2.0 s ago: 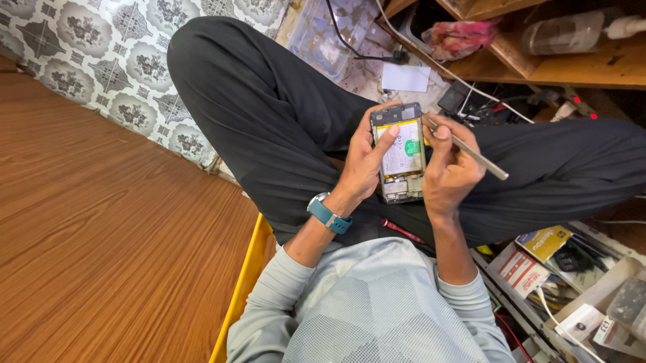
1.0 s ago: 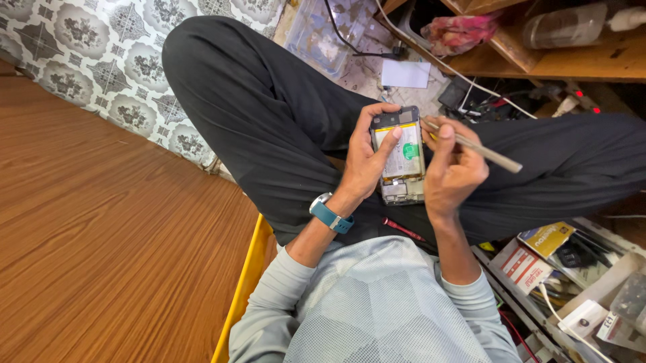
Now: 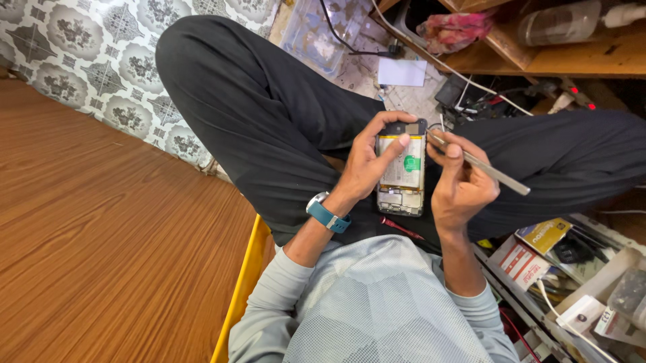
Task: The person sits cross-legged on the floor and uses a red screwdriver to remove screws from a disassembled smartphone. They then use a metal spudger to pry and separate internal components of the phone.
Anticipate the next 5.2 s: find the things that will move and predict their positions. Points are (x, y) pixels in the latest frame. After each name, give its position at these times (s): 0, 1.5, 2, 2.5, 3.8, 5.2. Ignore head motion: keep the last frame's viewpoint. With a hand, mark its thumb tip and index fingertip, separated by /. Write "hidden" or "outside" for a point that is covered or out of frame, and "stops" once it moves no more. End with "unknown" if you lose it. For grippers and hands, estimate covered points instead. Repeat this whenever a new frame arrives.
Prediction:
opened smartphone with white battery and green sticker: (402, 167) (389, 190) (387, 183) (403, 168) (401, 159) (402, 161)
flat metal spudger: (478, 164) (480, 145) (472, 157) (500, 170) (481, 162) (482, 156)
black plastic phone cover strip: (404, 128) (419, 159) (413, 147) (400, 123) (394, 125) (395, 125)
left hand: (410, 142)/(411, 120) (410, 170)/(419, 162) (406, 158)/(416, 150) (406, 137)/(396, 110) (407, 140)/(401, 114) (407, 141)/(406, 113)
right hand: (454, 145)/(449, 135) (464, 143)/(456, 140) (448, 162)/(453, 137) (489, 150)/(491, 136) (448, 130)/(449, 128) (455, 133)/(457, 125)

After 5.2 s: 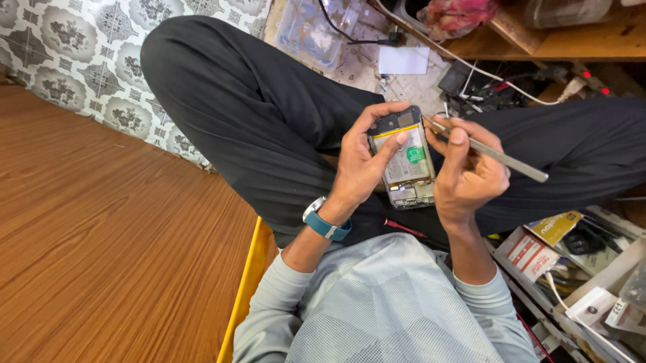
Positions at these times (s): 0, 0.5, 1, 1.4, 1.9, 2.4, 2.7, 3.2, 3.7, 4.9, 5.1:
opened smartphone with white battery and green sticker: (403, 157) (401, 154) (404, 164) (405, 175) (404, 166) (409, 172) (406, 168) (393, 134) (375, 149) (237, 121) (182, 125)
flat metal spudger: (487, 150) (471, 155) (492, 108) (474, 117) (462, 119) (451, 121) (467, 104) (448, 194) hidden hidden hidden
black plastic phone cover strip: (395, 120) (393, 119) (400, 127) (402, 133) (402, 129) (417, 134) (427, 123) (425, 154) hidden (396, 76) (345, 59)
left hand: (408, 136)/(406, 108) (408, 134)/(403, 106) (410, 142)/(411, 115) (410, 144)/(418, 122) (409, 138)/(414, 119) (413, 146)/(423, 124) (410, 147)/(402, 107) (348, 103)/(390, 82) (344, 106)/(402, 97) (163, 138)/(230, 78) (111, 151)/(161, 85)
right hand: (457, 127)/(459, 118) (445, 131)/(445, 121) (470, 107)/(458, 106) (467, 115)/(451, 115) (414, 142)/(428, 119) (426, 137)/(438, 128) (456, 124)/(456, 125) (453, 162)/(458, 167) outside (416, 99)/(428, 73) (370, 45)/(364, 32)

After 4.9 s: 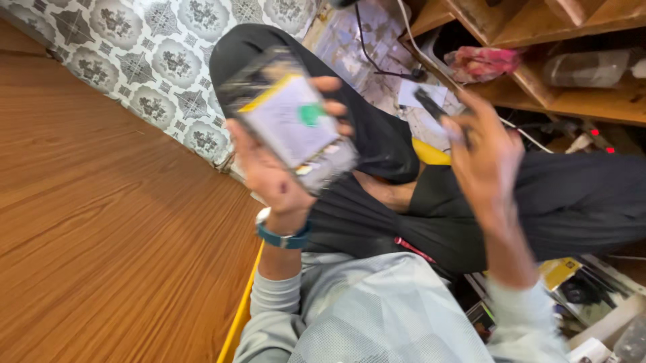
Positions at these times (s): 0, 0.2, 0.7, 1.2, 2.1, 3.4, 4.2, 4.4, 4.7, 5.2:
opened smartphone with white battery and green sticker: (290, 121) (237, 115) (249, 124) (254, 118) (292, 108) (424, 158) (431, 168) (431, 173) stops
flat metal spudger: hidden hidden (296, 40) hidden hidden (433, 195) (450, 219) (493, 212) (489, 230) (480, 183)
black plastic phone cover strip: (431, 106) (383, 84) (301, 48) hidden hidden hidden hidden hidden hidden hidden
thin white antenna cable: hidden hidden hidden hidden hidden hidden hidden (472, 175) (454, 193) (411, 175)
left hand: (221, 125)/(293, 82) (169, 130)/(228, 78) (188, 121)/(257, 91) (195, 109)/(254, 72) (237, 96)/(264, 42) (372, 119)/(427, 101) (401, 127)/(445, 110) (413, 137)/(452, 122) (425, 148)/(450, 126) (436, 161)/(442, 117)
right hand: (446, 129)/(461, 108) (404, 76)/(400, 64) (301, 34)/(296, 30) (324, 35)/(329, 28) (404, 85)/(399, 74) (422, 194)/(429, 183) (448, 188)/(460, 186) (490, 179)/(499, 179) (483, 192)/(485, 179) (466, 172)/(476, 156)

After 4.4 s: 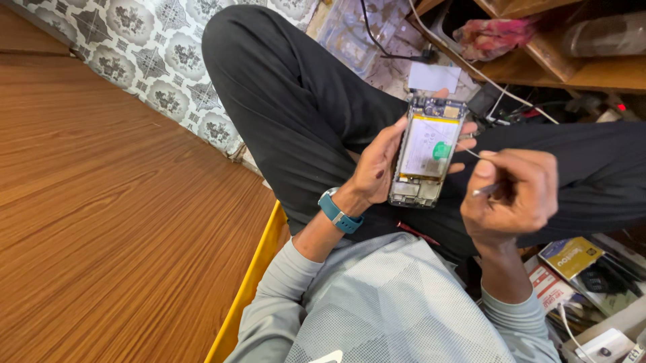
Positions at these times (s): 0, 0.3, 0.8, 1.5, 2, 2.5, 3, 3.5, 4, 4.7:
opened smartphone with white battery and green sticker: (428, 152) (431, 153) (429, 150) (403, 188) (397, 194) (404, 187) (403, 187) (357, 64) outside (359, 32)
flat metal spudger: (488, 190) (483, 208) (473, 159) (469, 162) (433, 170) (455, 148) (434, 160) (563, 131) (501, 125) (462, 125)
thin white antenna cable: (466, 151) (447, 171) (402, 153) (452, 169) hidden hidden hidden (574, 130) (573, 130) hidden
left hand: (406, 114)/(449, 98) (417, 126)/(446, 102) (427, 138)/(436, 93) (419, 171)/(444, 148) (414, 175)/(436, 148) (420, 165)/(441, 153) (418, 161)/(437, 146) (338, 34)/(346, 25) outside outside
right hand: (485, 155)/(495, 155) (477, 169)/(479, 155) (459, 149)/(468, 130) (456, 143)/(454, 138) (445, 155)/(430, 145) (450, 144)/(449, 136) (453, 145)/(447, 140) (537, 117)/(543, 122) (487, 107)/(493, 112) (460, 123)/(461, 120)

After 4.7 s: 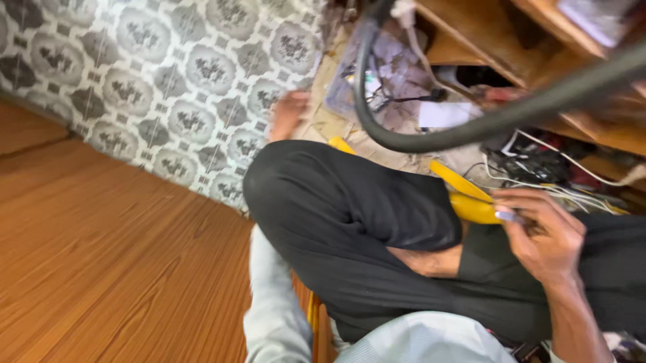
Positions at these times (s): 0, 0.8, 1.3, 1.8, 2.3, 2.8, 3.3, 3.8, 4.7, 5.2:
flat metal spudger: (513, 218) (550, 314) outside (580, 313) outside outside outside outside hidden hidden
thin white antenna cable: hidden hidden (510, 253) (514, 253) (491, 269) (493, 273) (522, 300) (530, 284) (544, 255) (515, 259)
blue phone frame with orange flex cable: hidden outside outside outside outside outside outside outside (532, 263) (524, 241)
left hand: (318, 75)/(302, 61) (530, 304)/(539, 297) (500, 230)/(515, 243) (499, 243)/(519, 243) (489, 244)/(504, 229) (493, 252)/(504, 238) (527, 269)/(538, 277) outside (538, 262)/(543, 259) (519, 241)/(530, 237)
right hand: (505, 208)/(507, 207) (512, 310)/(503, 287) (614, 312)/(626, 276) (548, 284)/(586, 278) outside outside outside outside (559, 264)/(565, 244) (618, 290)/(622, 288)

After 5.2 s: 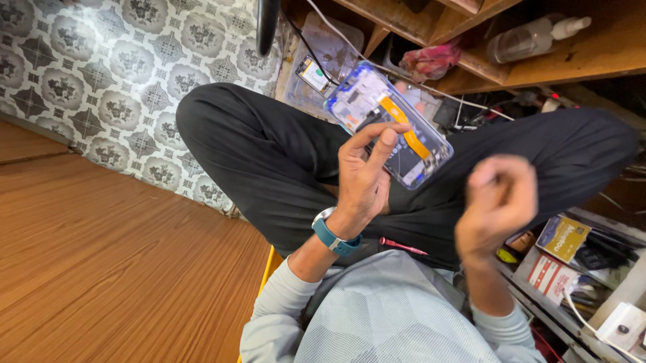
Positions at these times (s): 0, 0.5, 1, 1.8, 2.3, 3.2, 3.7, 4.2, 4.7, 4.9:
blue phone frame with orange flex cable: (390, 126) (384, 120) (390, 122) (386, 138) (377, 126) (402, 120) (425, 190) (420, 182) (419, 187) (417, 187)
left hand: (392, 132)/(404, 130) (374, 141)/(389, 133) (384, 145)/(401, 133) (413, 132)/(388, 112) (403, 117)/(372, 97) (342, 141)/(375, 101) (382, 126)/(438, 148) (416, 142)/(440, 151) (421, 153)/(428, 158) (417, 150)/(427, 160)
right hand: (481, 161)/(486, 162) (437, 180)/(457, 161) (414, 172)/(424, 167) (425, 160)/(432, 152) (432, 163)/(438, 151) (457, 144)/(458, 143) (455, 143)/(457, 139) (453, 165)/(457, 154) (465, 129)/(459, 115) (455, 134)/(448, 128)

